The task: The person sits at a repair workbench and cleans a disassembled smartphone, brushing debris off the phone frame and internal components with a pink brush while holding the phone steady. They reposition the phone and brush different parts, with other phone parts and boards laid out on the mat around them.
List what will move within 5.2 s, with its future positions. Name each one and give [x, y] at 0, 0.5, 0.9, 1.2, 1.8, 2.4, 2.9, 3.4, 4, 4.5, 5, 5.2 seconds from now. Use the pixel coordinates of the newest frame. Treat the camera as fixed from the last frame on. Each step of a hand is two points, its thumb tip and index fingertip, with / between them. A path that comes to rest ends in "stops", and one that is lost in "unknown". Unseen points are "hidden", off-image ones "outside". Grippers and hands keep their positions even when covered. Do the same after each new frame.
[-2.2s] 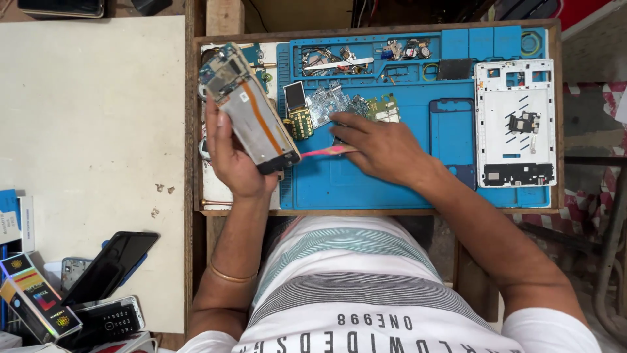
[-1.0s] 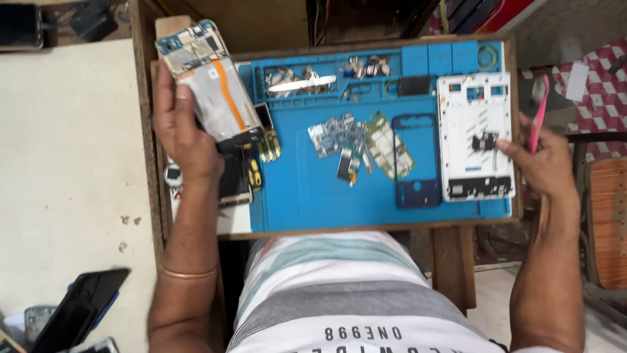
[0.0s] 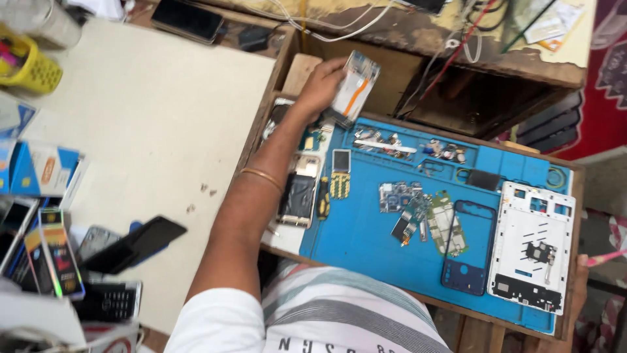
disassembled smartphone with orange flex cable: [353, 89] [404, 146] [392, 149] [403, 172] [405, 178] [392, 164] [395, 161] [413, 161] [395, 171] [382, 180] [381, 179] [388, 177]
pink toothbrush: [605, 258] [619, 252] [454, 164] [457, 167] [423, 177] [459, 164] [481, 194] [469, 196] [438, 208] [417, 214] [418, 213] [427, 206]
left hand: [352, 63]/[363, 50] [383, 132]/[390, 113] [373, 142]/[381, 125] [396, 173]/[391, 146] [397, 181]/[398, 151] [386, 169]/[379, 142] [384, 167]/[376, 139] [398, 189]/[389, 146] [402, 189]/[390, 157] [391, 173]/[388, 158] [389, 173]/[386, 155] [394, 188]/[390, 156]
right hand: [582, 255]/[549, 235] [597, 247]/[596, 243] [461, 190]/[460, 176] [464, 190]/[468, 175] [443, 196]/[447, 183] [473, 190]/[478, 175] [444, 206]/[440, 192] [433, 214]/[434, 192] [415, 223]/[418, 199] [403, 232]/[403, 213] [404, 230]/[404, 197] [408, 225]/[409, 198]

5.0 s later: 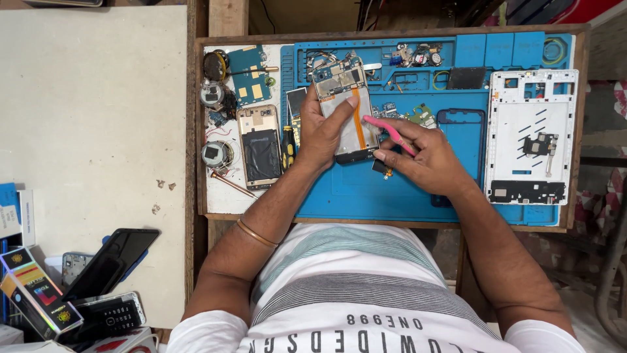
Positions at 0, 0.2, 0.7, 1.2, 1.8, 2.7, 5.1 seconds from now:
disassembled smartphone with orange flex cable: [346, 109] [353, 104] [364, 93] [367, 91] [367, 92] [367, 93] [372, 113]
pink toothbrush: [392, 134] [401, 124] [424, 109] [435, 110] stops
left hand: [353, 100]/[345, 80] [362, 115]/[350, 80] [371, 133]/[355, 69] [368, 130]/[363, 77] stops
right hand: [381, 157]/[374, 121] [385, 151]/[381, 120] [395, 142]/[393, 111] [399, 143]/[398, 113] [399, 143]/[396, 114] [399, 142]/[397, 112] [404, 139]/[396, 132]

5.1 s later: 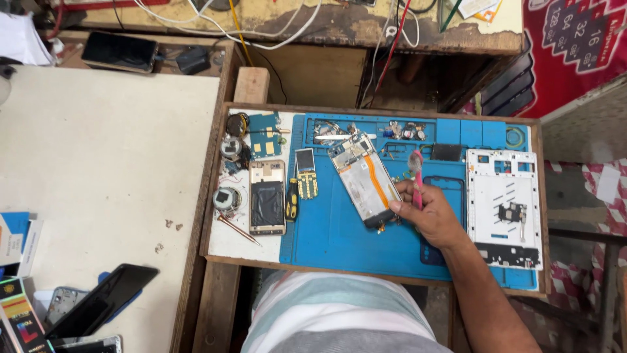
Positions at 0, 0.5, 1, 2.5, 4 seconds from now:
disassembled smartphone with orange flex cable: [365, 180] [364, 180] [382, 160] [365, 173] [378, 155]
pink toothbrush: [417, 179] [417, 177] [439, 162] [395, 183] [412, 167]
right hand: [393, 205]/[387, 198] [396, 198]/[387, 195] [412, 181]/[401, 179] [382, 203]/[386, 207] [392, 191]/[388, 186]

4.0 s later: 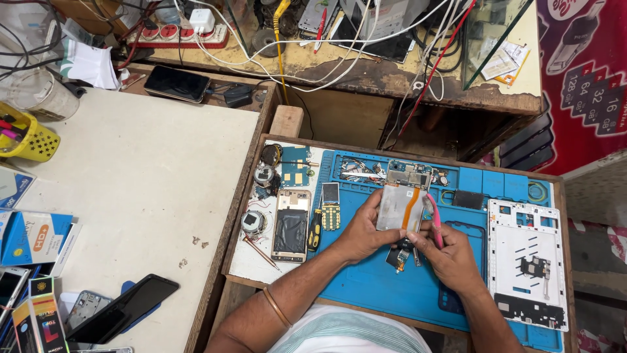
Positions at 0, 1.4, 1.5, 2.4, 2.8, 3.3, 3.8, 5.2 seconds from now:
disassembled smartphone with orange flex cable: [403, 203] [408, 221] [409, 226] [421, 231] [421, 232] [414, 224] [405, 212] [379, 220]
pink toothbrush: [435, 218] [443, 218] [453, 218] [481, 209] [481, 209] [469, 210] [447, 211] [440, 227]
left hand: [403, 233]/[398, 190] [392, 218]/[408, 216] [393, 220]/[410, 219] [406, 238]/[421, 226] [405, 239]/[420, 226] [398, 234]/[413, 221] [389, 223]/[403, 208] [391, 209]/[390, 200]
right hand: [414, 239]/[410, 233] [418, 236]/[434, 211] [424, 232]/[437, 215] [442, 227]/[441, 219] [441, 226]/[439, 219] [429, 231]/[426, 220] [415, 239]/[419, 221] [423, 230]/[423, 236]

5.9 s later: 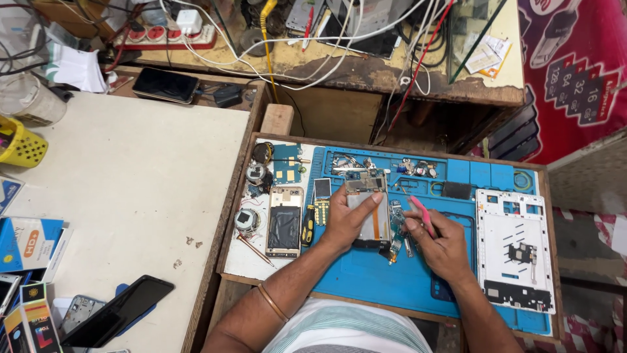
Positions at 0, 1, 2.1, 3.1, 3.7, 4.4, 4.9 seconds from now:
disassembled smartphone with orange flex cable: [368, 210] [366, 210] [369, 209] [383, 195] [388, 193] [383, 198] [396, 221]
pink toothbrush: [423, 214] [425, 210] [396, 224] [413, 212] [418, 211] [431, 205] [469, 190]
left hand: [377, 197]/[375, 188] [374, 197]/[373, 190] [374, 196]/[370, 184] [390, 218]/[382, 176] [393, 219]/[384, 181] [370, 195]/[381, 195] [398, 249]/[397, 184]
right hand: [410, 224]/[408, 212] [411, 224]/[403, 215] [387, 244]/[390, 242] [398, 233]/[397, 221] [403, 230]/[402, 218] [416, 222]/[408, 211] [441, 208]/[429, 204]

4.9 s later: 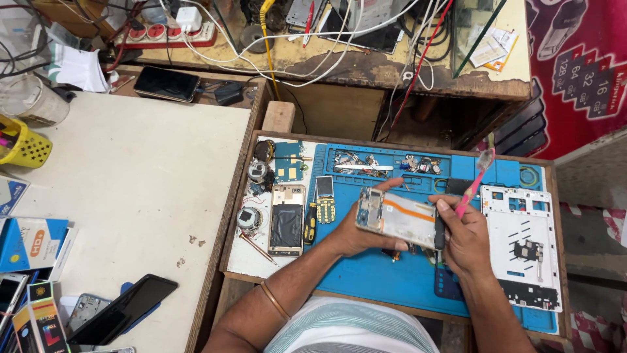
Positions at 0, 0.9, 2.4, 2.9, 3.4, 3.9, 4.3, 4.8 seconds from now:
disassembled smartphone with orange flex cable: [400, 219] [362, 183] [369, 210] [378, 213] [377, 214] [373, 212] stops
pink toothbrush: [473, 186] [408, 188] [403, 191] [408, 188] [409, 188] stops
left hand: [402, 247]/[400, 182] [378, 206]/[360, 159] [348, 179]/[394, 201] [366, 191]/[396, 203] [366, 189]/[398, 208] [359, 185]/[398, 204] stops
right hand: [445, 205]/[433, 201] [421, 210]/[421, 189] [418, 216]/[416, 196] [423, 211]/[421, 192] [425, 211]/[423, 191] stops

